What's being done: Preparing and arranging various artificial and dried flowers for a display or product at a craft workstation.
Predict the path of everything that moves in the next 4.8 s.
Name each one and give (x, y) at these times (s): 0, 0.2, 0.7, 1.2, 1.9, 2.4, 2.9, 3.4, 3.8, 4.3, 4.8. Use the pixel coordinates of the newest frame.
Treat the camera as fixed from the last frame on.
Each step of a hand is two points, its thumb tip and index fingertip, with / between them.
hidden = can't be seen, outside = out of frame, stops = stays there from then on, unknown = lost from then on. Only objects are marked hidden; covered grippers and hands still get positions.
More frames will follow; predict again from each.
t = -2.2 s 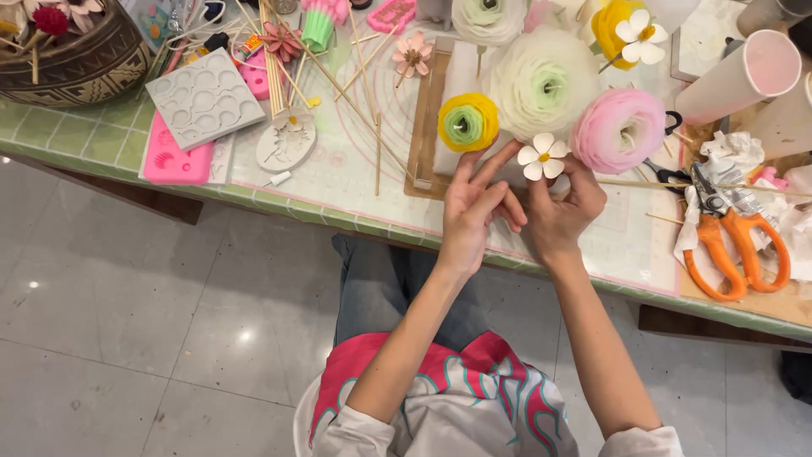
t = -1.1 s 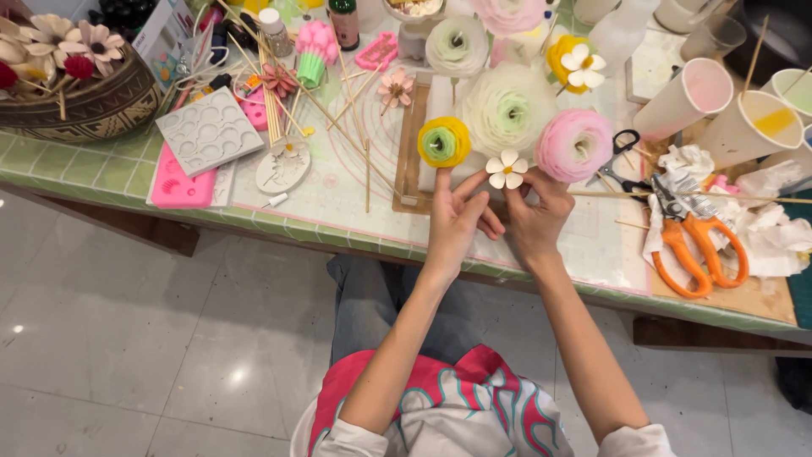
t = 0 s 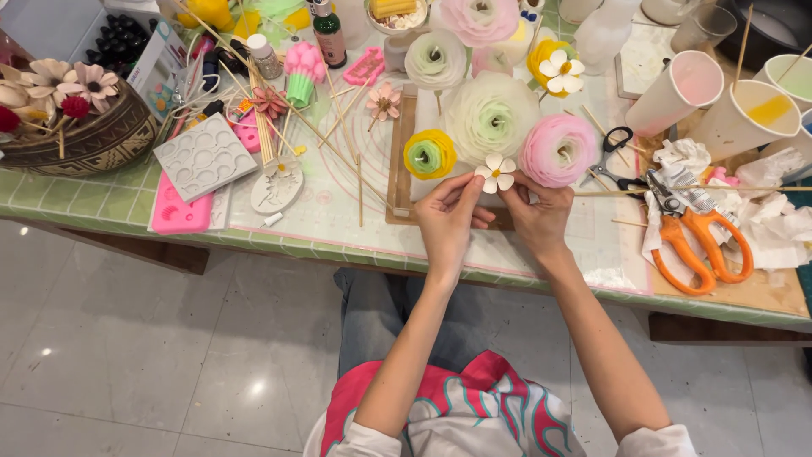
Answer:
white flower on a long stick: (282, 169) (282, 169) (282, 169) (282, 169) (282, 169) (282, 169) (282, 169) (282, 169) (281, 165) (281, 160) (190, 46)
left hand: (478, 180)/(480, 171) (478, 178)/(480, 169) (479, 181)/(480, 174) (469, 174)/(473, 164) (485, 184)/(484, 169) (485, 183)/(485, 171) (486, 186)/(486, 172) (482, 199)/(480, 179) (274, 155)/(278, 147) (249, 129)/(263, 123) (195, 51)/(200, 35)
right hand: (504, 180)/(507, 172) (506, 178)/(510, 172) (503, 187)/(510, 173) (505, 189)/(508, 172) (503, 185)/(508, 170) (504, 187)/(509, 171) (508, 185)/(513, 170) (517, 188)/(517, 174) (503, 218)/(504, 212) (503, 223)/(499, 237) (482, 245)/(482, 238)

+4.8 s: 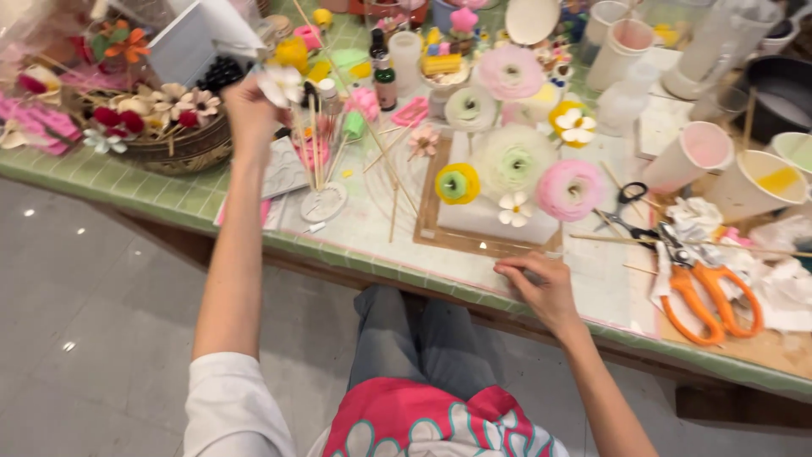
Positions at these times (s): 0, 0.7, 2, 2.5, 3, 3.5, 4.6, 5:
white flower on a long stick: (280, 85) hidden (115, 127) (335, 228) (432, 197) hidden outside outside
orange-handled shears: (698, 282) (693, 263) (444, 296) (573, 363) (675, 346) (661, 265) (788, 418) (751, 426)
left hand: (284, 89)/(291, 77) outside outside/(12, 202) (449, 263)/(486, 271) (588, 279)/(597, 287) outside outside outside
right hand: (502, 271)/(502, 264) (678, 293)/(703, 273) (473, 286)/(403, 273) (571, 374)/(544, 331) (643, 339)/(663, 323) (639, 276)/(687, 248) outside/(769, 391) (787, 417)/(737, 405)

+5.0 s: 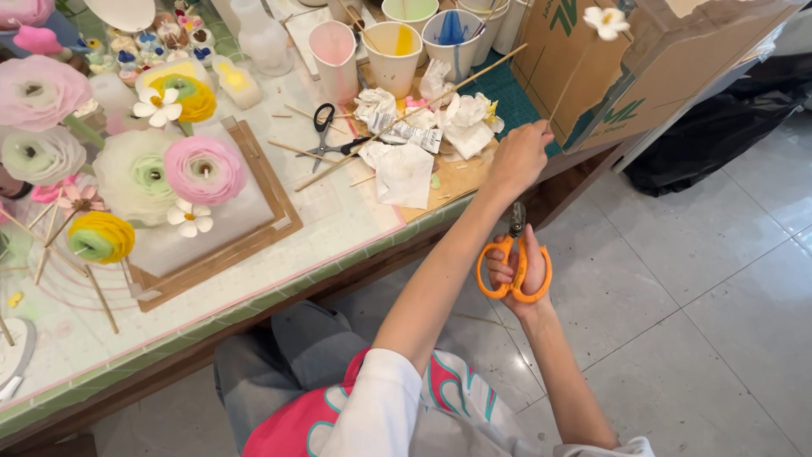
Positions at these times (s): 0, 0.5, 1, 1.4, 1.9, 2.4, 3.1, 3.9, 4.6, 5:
white flower on a long stick: (606, 22) (633, 33) (570, 46) (614, 39) (613, 25) (615, 30) (494, 53) (507, 67) (611, 39) (589, 26)
orange-handled shears: (515, 250) (517, 252) (529, 231) (527, 238) (525, 233) (519, 229) (508, 224) (513, 224) (519, 238) (529, 231)
left hand: (545, 138)/(545, 137) (546, 125)/(544, 127) (551, 155)/(555, 160) (550, 134)/(549, 136) (534, 136)/(539, 129) (536, 138)/(540, 131) (523, 152)/(527, 153) (522, 160)/(522, 160) (533, 122)/(537, 117) (531, 135)/(533, 117)
right hand: (530, 226)/(501, 241) (527, 231)/(503, 244) (567, 204)/(513, 217) (552, 214)/(515, 228) (543, 211)/(509, 224) (540, 205)/(504, 219) (534, 201)/(493, 215) (539, 203)/(498, 219) (536, 215)/(505, 231) (547, 214)/(515, 224)

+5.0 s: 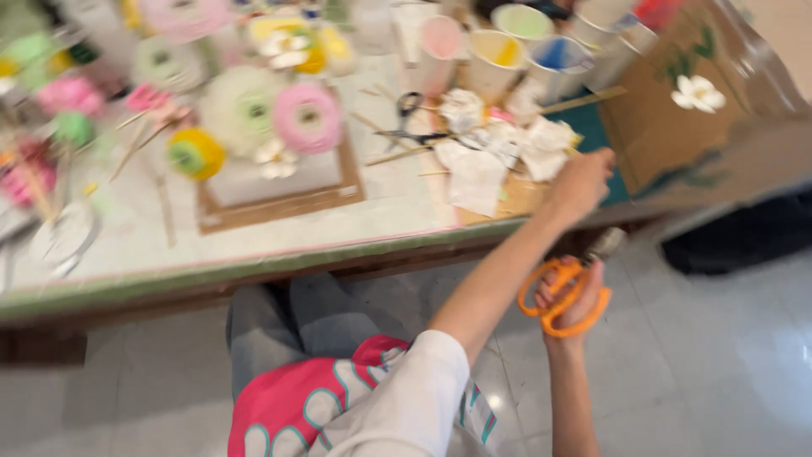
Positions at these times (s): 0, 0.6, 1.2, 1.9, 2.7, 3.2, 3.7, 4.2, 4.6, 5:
white flower on a long stick: (697, 94) outside outside outside outside outside outside outside outside outside
orange-handled shears: (577, 277) (401, 192) (374, 169) stops
left hand: (602, 183)/(609, 166) outside (140, 80)/(145, 75) (154, 73)/(154, 59) (156, 72)/(156, 53) (149, 72)/(150, 53) (146, 76)/(145, 52) (152, 82)/(154, 69) (154, 83)/(157, 71) (154, 82)/(150, 64)
right hand: (602, 265)/(565, 265) (387, 216)/(412, 179) (358, 187)/(385, 149) (297, 185)/(293, 177) stops

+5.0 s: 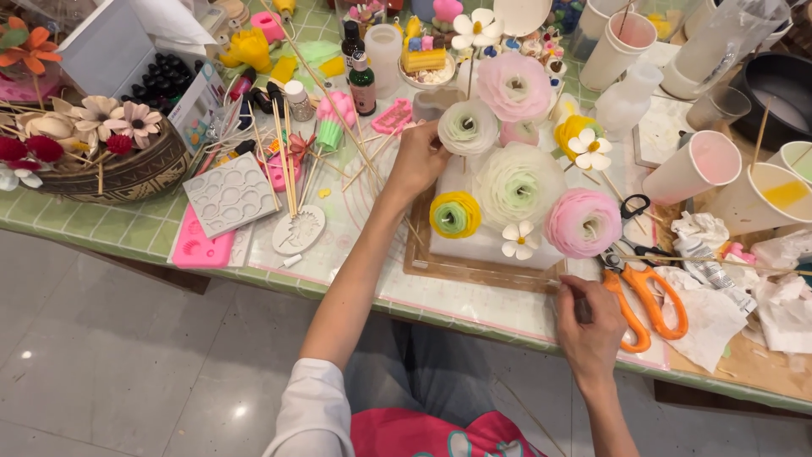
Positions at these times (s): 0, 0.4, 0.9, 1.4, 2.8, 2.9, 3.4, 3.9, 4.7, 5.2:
white flower on a long stick: (477, 29) (474, 25) (471, 33) (479, 42) (480, 46) (481, 49) (469, 52) (477, 52) (475, 56) (473, 59)

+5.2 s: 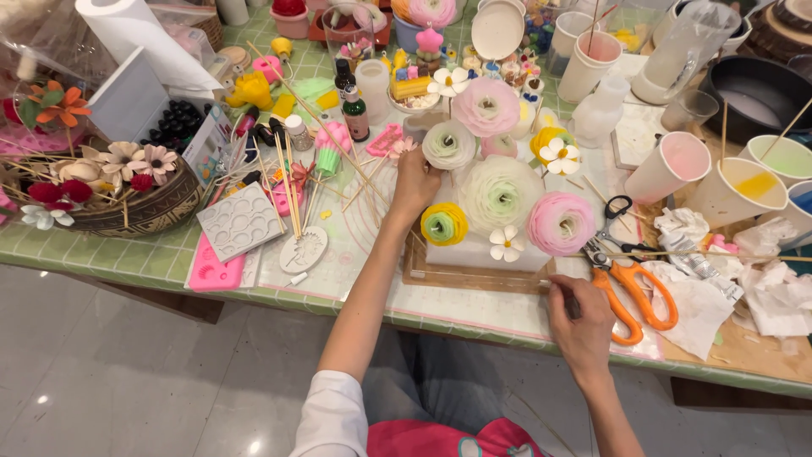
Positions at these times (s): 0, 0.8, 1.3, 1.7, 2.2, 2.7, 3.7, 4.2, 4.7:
white flower on a long stick: (448, 83) (452, 74) (446, 73) (445, 75) (445, 75) (458, 68) (456, 69) (441, 52) (436, 145)
left hand: (443, 162)/(446, 152) (448, 160)/(445, 151) (444, 159)/(446, 148) (389, 139)/(391, 123) (388, 151)/(391, 141) (440, 149)/(447, 140) (447, 152)/(451, 143) (451, 133)/(455, 127) (420, 182)/(421, 175)
right hand: (553, 286)/(554, 279) (556, 289)/(558, 281) (553, 288)/(553, 281) (563, 295)/(568, 287) (569, 292)/(568, 295) (570, 296)/(578, 293) (559, 295)/(570, 295) (553, 303)/(560, 298) (564, 296)/(568, 289)

